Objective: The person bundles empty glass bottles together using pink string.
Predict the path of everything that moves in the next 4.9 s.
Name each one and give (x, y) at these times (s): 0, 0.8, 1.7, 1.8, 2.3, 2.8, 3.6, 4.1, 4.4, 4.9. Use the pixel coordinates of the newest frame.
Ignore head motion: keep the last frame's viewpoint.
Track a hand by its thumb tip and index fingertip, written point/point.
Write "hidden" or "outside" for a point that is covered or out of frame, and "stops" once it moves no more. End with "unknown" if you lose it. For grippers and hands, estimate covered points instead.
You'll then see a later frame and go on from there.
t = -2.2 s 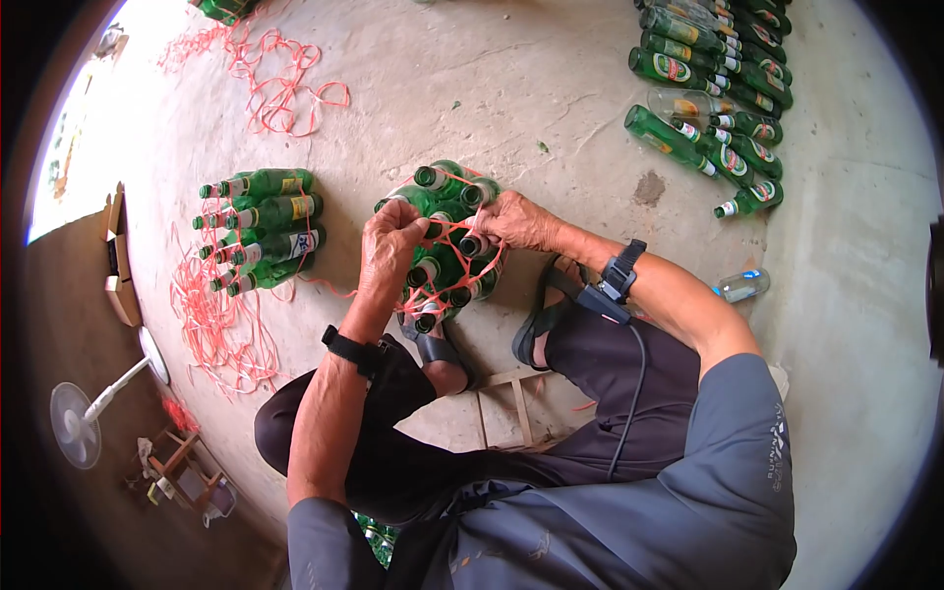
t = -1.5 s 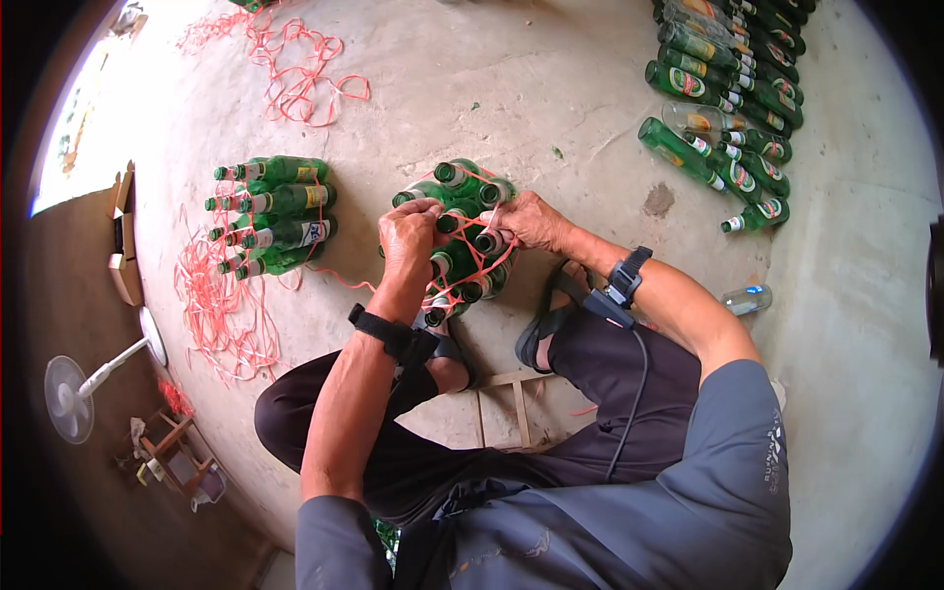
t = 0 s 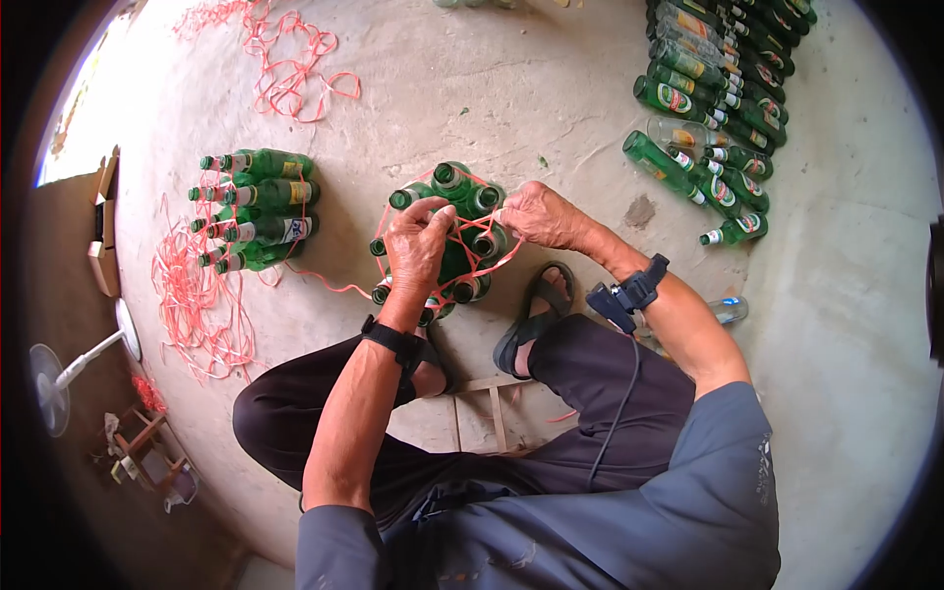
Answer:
pink plastic string: (472, 240) (474, 219) (484, 203) (486, 204) (481, 215) (492, 207) (459, 218) stops
left hand: (450, 208)/(447, 205) (452, 208)/(451, 202) (469, 195)/(466, 191) (467, 195)/(464, 186) (471, 195)/(466, 195) (458, 206)/(451, 208) (440, 232)/(441, 248) (428, 227)/(435, 240) stops
right hand: (499, 225)/(516, 226) (468, 191)/(481, 184) (470, 174)/(486, 186) (465, 178)/(479, 188) (464, 185)/(486, 191) (505, 183)/(522, 192) (471, 193)/(486, 194) (473, 192)/(489, 193) (470, 189)/(492, 193) (461, 188)/(487, 193)

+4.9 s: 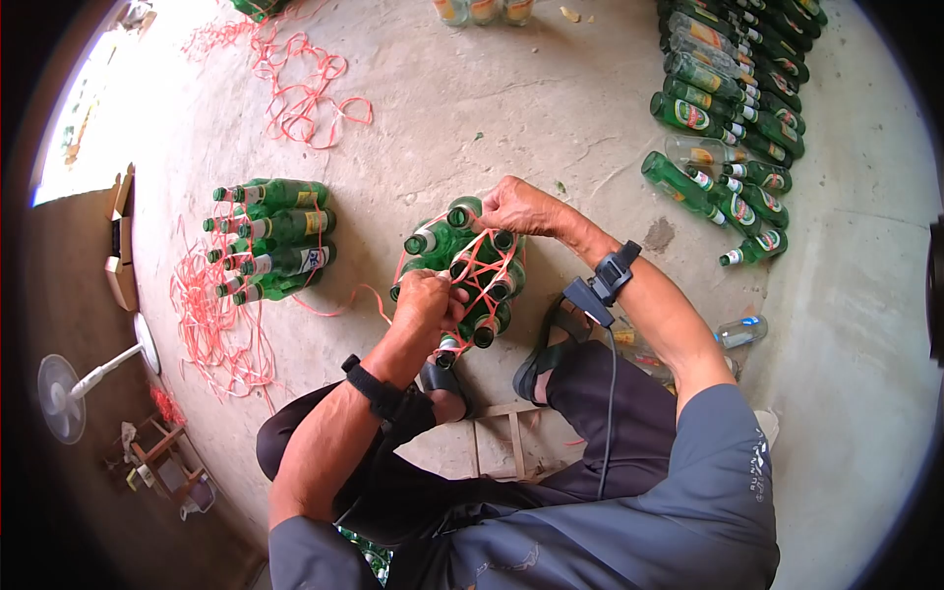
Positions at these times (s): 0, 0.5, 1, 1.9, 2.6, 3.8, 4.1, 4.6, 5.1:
pink plastic string: (472, 257) (474, 257) (478, 253) (482, 242) (478, 265) (474, 234) (474, 234) (476, 236) (477, 251)
left hand: (445, 270)/(453, 280) (449, 278)/(451, 285) (459, 280)/(448, 257) (472, 274)/(467, 257) (471, 273)/(472, 263) (465, 251)/(446, 236) (455, 247)/(436, 224) (466, 251)/(435, 225) (462, 252)/(439, 222)
right hand: (475, 225)/(502, 228) (485, 225)/(502, 230) (480, 216)/(500, 216) (473, 196)/(491, 192) (448, 241)/(451, 228) (438, 210)/(464, 203) (437, 212)/(461, 205) (434, 212)/(458, 205) (416, 232)/(432, 217)

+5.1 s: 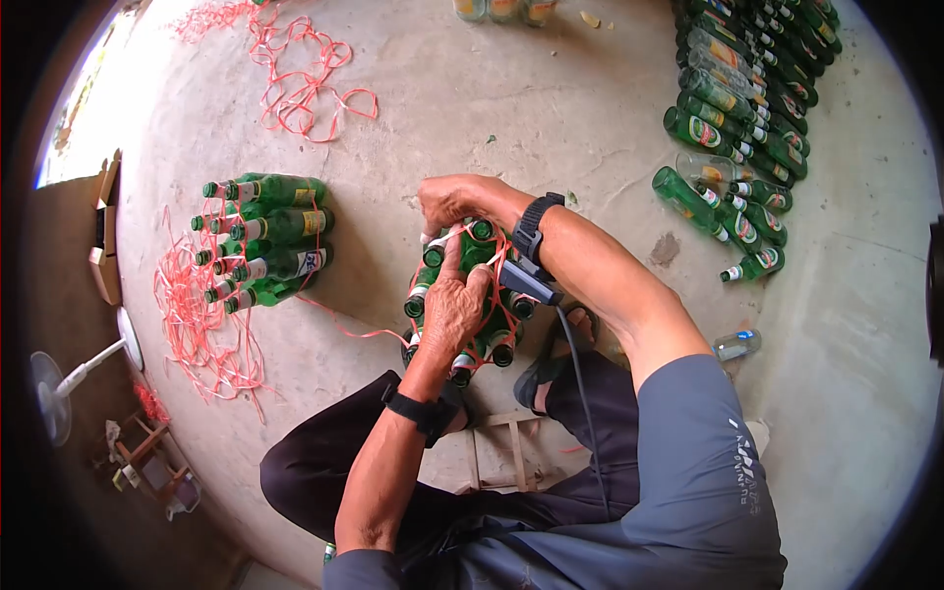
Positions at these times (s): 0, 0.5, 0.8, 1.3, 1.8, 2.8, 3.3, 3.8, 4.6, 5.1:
pink plastic string: (494, 265) (499, 261) (497, 257) (469, 256) (449, 254) (442, 259) (439, 265) (440, 262) (441, 262) (449, 271)
left hand: (483, 268)/(456, 233) (475, 259)/(467, 247) (472, 258)/(467, 256) (456, 272)/(448, 283) (438, 279)/(430, 293) (431, 294)/(426, 298) (426, 296)/(422, 298) (421, 294)/(422, 302) (420, 293)/(419, 297) (437, 309)/(450, 317)
right hand: (428, 241)/(445, 225) (431, 245)/(463, 223) (447, 241)/(459, 232) (479, 244)/(471, 218) (469, 240)/(473, 226) (443, 224)/(453, 221) (449, 224)/(456, 225) (455, 214)/(460, 214) (461, 214)/(470, 215) (483, 222)/(498, 229)

